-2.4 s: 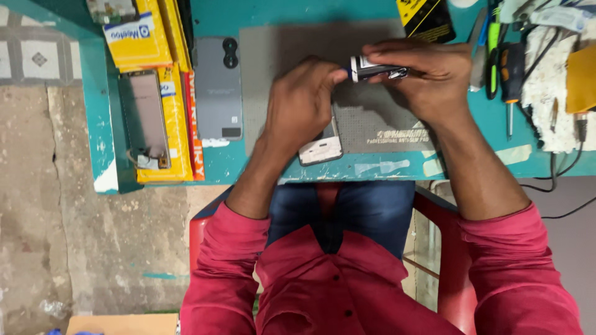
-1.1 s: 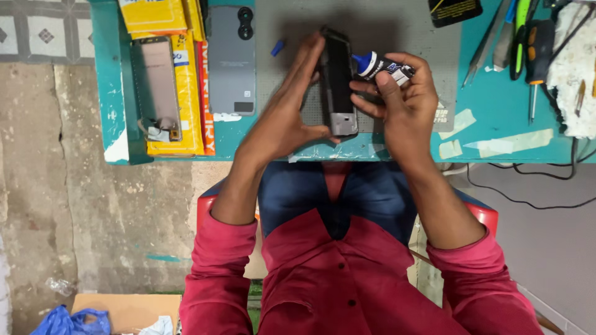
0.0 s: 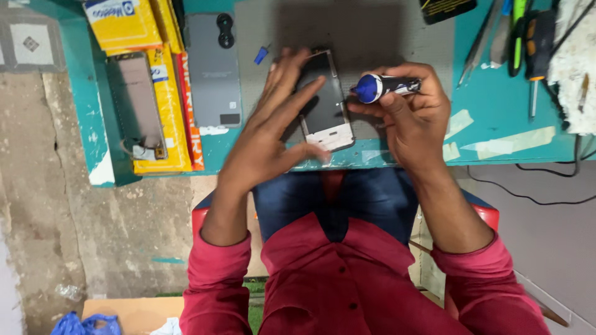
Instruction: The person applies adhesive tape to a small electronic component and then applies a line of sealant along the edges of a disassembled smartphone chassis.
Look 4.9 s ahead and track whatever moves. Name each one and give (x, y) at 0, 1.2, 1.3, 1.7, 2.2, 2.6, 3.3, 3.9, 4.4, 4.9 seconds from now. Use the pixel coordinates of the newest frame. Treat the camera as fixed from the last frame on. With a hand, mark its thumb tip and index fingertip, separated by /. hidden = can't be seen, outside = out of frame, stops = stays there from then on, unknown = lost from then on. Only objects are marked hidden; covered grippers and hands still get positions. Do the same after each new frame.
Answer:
black glue tube with blue nozzle: (386, 87) (381, 103) (380, 105) (382, 108) (378, 109) (368, 113) (383, 107) (386, 105) (368, 115) (365, 108)
left hand: (326, 164)/(320, 79) (302, 120)/(297, 112) (293, 117)/(288, 109) (304, 121)/(293, 127) (327, 138)/(317, 105) (326, 122)/(321, 118) (308, 114)/(300, 120) (358, 124)/(359, 107) (264, 107)/(281, 82) (319, 148)/(284, 62)
right hand: (388, 93)/(390, 72) (380, 108)/(379, 91) (384, 109)/(383, 92) (384, 113)/(382, 96) (379, 114)/(378, 97) (369, 118)/(372, 105) (387, 111)/(384, 98) (395, 108)/(379, 99) (374, 120)/(368, 106) (365, 114)/(370, 95)

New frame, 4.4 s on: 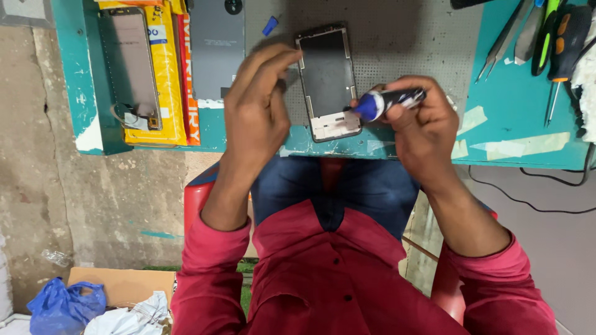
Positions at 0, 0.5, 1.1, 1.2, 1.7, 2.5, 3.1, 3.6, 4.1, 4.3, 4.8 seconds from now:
black glue tube with blue nozzle: (387, 101) (384, 93) (407, 64) (417, 50) (401, 28) (400, 32) (398, 34) (398, 34) (398, 36) (398, 38) (398, 42)
smartphone chassis: (329, 83) (337, 82) (349, 83) (351, 85) (359, 84) (359, 83) (358, 85) (356, 85) (359, 84) stops
left hand: (276, 84)/(297, 57) (329, 133)/(301, 35) (349, 156)/(335, 11) (347, 161)/(336, 13) (350, 164)/(349, 16) (348, 160)/(342, 12) (348, 163)/(340, 13) (346, 164)/(340, 15) (347, 163)/(342, 13) stops
right hand: (394, 107)/(388, 91) (384, 99)/(391, 80) (408, 67)/(413, 46) (412, 53)/(419, 34) (400, 32)/(414, 12) (393, 35)/(405, 15) (394, 37)/(403, 20) (392, 35)/(402, 20) (391, 35)/(403, 18) (391, 35)/(402, 19) (395, 43)/(401, 31)

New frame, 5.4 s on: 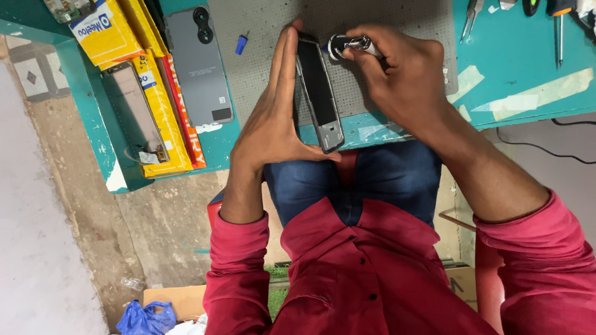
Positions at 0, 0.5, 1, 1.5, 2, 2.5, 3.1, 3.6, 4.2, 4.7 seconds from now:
black glue tube with blue nozzle: (352, 47) (352, 60) (356, 79) (359, 83) (359, 93) (362, 107) (364, 104) (359, 92) (366, 119) (370, 133)
left hand: (340, 164)/(287, 33) (340, 165)/(286, 36) (341, 163)/(285, 41) (341, 161)/(288, 44) (341, 161)/(289, 41) (339, 160)/(290, 42) (339, 158)/(290, 45) (340, 160)/(290, 45) (340, 156)/(290, 50) (335, 157)/(290, 50)
right hand: (355, 50)/(354, 38) (357, 63)/(355, 48) (366, 81)/(358, 66) (364, 87)/(362, 72) (364, 95)/(362, 82) (365, 108)/(363, 94) (364, 104)/(366, 94) (363, 93)/(360, 81) (369, 120)/(369, 107) (370, 133)/(373, 121)

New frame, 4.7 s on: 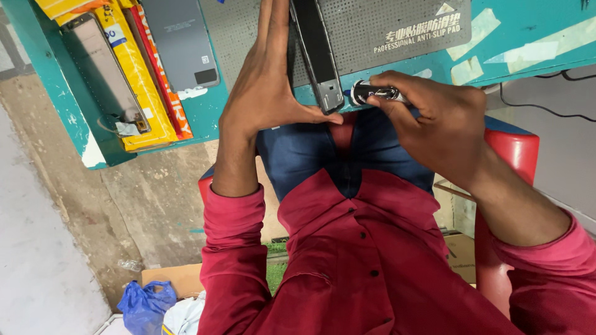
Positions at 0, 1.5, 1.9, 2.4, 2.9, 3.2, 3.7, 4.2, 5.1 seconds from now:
black glue tube with blue nozzle: (375, 93) (410, 105) (426, 43) outside outside outside (356, 2) (362, 10) (360, 26)
smartphone chassis: (316, 47) (296, 61) (282, 64) (293, 30) (291, 26) (295, 25) (296, 27) (296, 28) (291, 30)
left hand: (333, 123)/outside (321, 140)/(207, 113) (250, 127)/(162, 32) (336, 86)/(269, 12) (338, 85)/(269, 13) (341, 83)/(276, 9) unknown
right hand: (375, 94)/(379, 78) (422, 106)/(407, 90) (425, 47)/(424, 29) outside (352, 3)/outside (354, 3)/outside (352, 8)/outside (359, 14)/outside (356, 29)/(361, 10)

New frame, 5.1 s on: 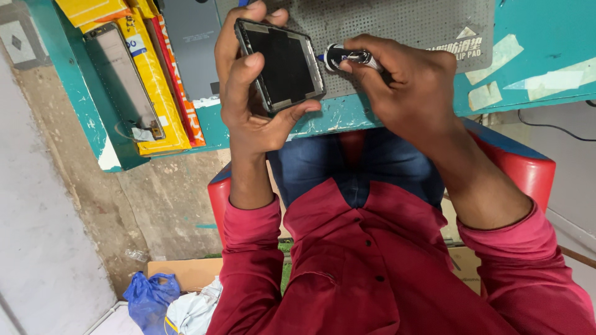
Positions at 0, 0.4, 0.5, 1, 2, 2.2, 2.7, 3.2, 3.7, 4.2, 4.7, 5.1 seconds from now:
black glue tube with blue nozzle: (349, 59) (353, 70) (354, 72) (359, 89) (379, 118) (371, 122) (381, 130) (395, 80) (362, 21) (352, 22) (350, 23) (353, 29)
smartphone chassis: (281, 65) (283, 63) (283, 62) (283, 60) (311, 101) (319, 109) (338, 143) (327, 112) (320, 86) (315, 86) (316, 82) (318, 79)
left hand: (324, 112)/(260, 54) (326, 110)/(263, 52) (326, 108)/(262, 52) (326, 106)/(261, 53) (235, 153)/(254, 91) (266, 181)/(254, 136) (348, 242)/(254, 104) (359, 200)/(277, 51) (356, 157)/(277, 20) (354, 157)/(276, 24) (353, 158)/(274, 20) (356, 155)/(276, 17)
right hand: (346, 61)/(351, 45) (352, 72)/(356, 55) (353, 75)/(357, 57) (354, 89)/(360, 76) (389, 123)/(379, 105) (382, 126)/(371, 108) (392, 133)/(380, 115) (397, 86)/(392, 68) (361, 21)/outside (348, 25)/(355, 2) (346, 26)/(352, 6) (351, 34)/(357, 14)

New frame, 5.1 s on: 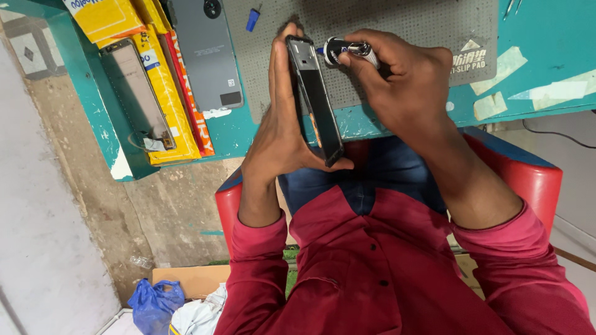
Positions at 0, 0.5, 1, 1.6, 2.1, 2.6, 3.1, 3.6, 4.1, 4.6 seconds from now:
black glue tube with blue nozzle: (348, 51) (351, 65) (354, 86) (363, 118) (372, 148) (370, 148) (361, 119) (355, 99) (356, 107) (359, 100)
left hand: (355, 169)/(274, 43) (355, 168)/(275, 46) (355, 169)/(275, 48) (350, 165)/(273, 58) (347, 163)/(274, 56) (344, 166)/(273, 55) stops
right hand: (346, 55)/(352, 37) (348, 68)/(353, 51) (350, 86)/(354, 74) (360, 118)/(365, 106) (367, 152)/(371, 135) (364, 151)/(366, 136) (361, 122)/(362, 110) (349, 96)/(353, 85) (354, 108)/(357, 96) (358, 101)/(360, 88)

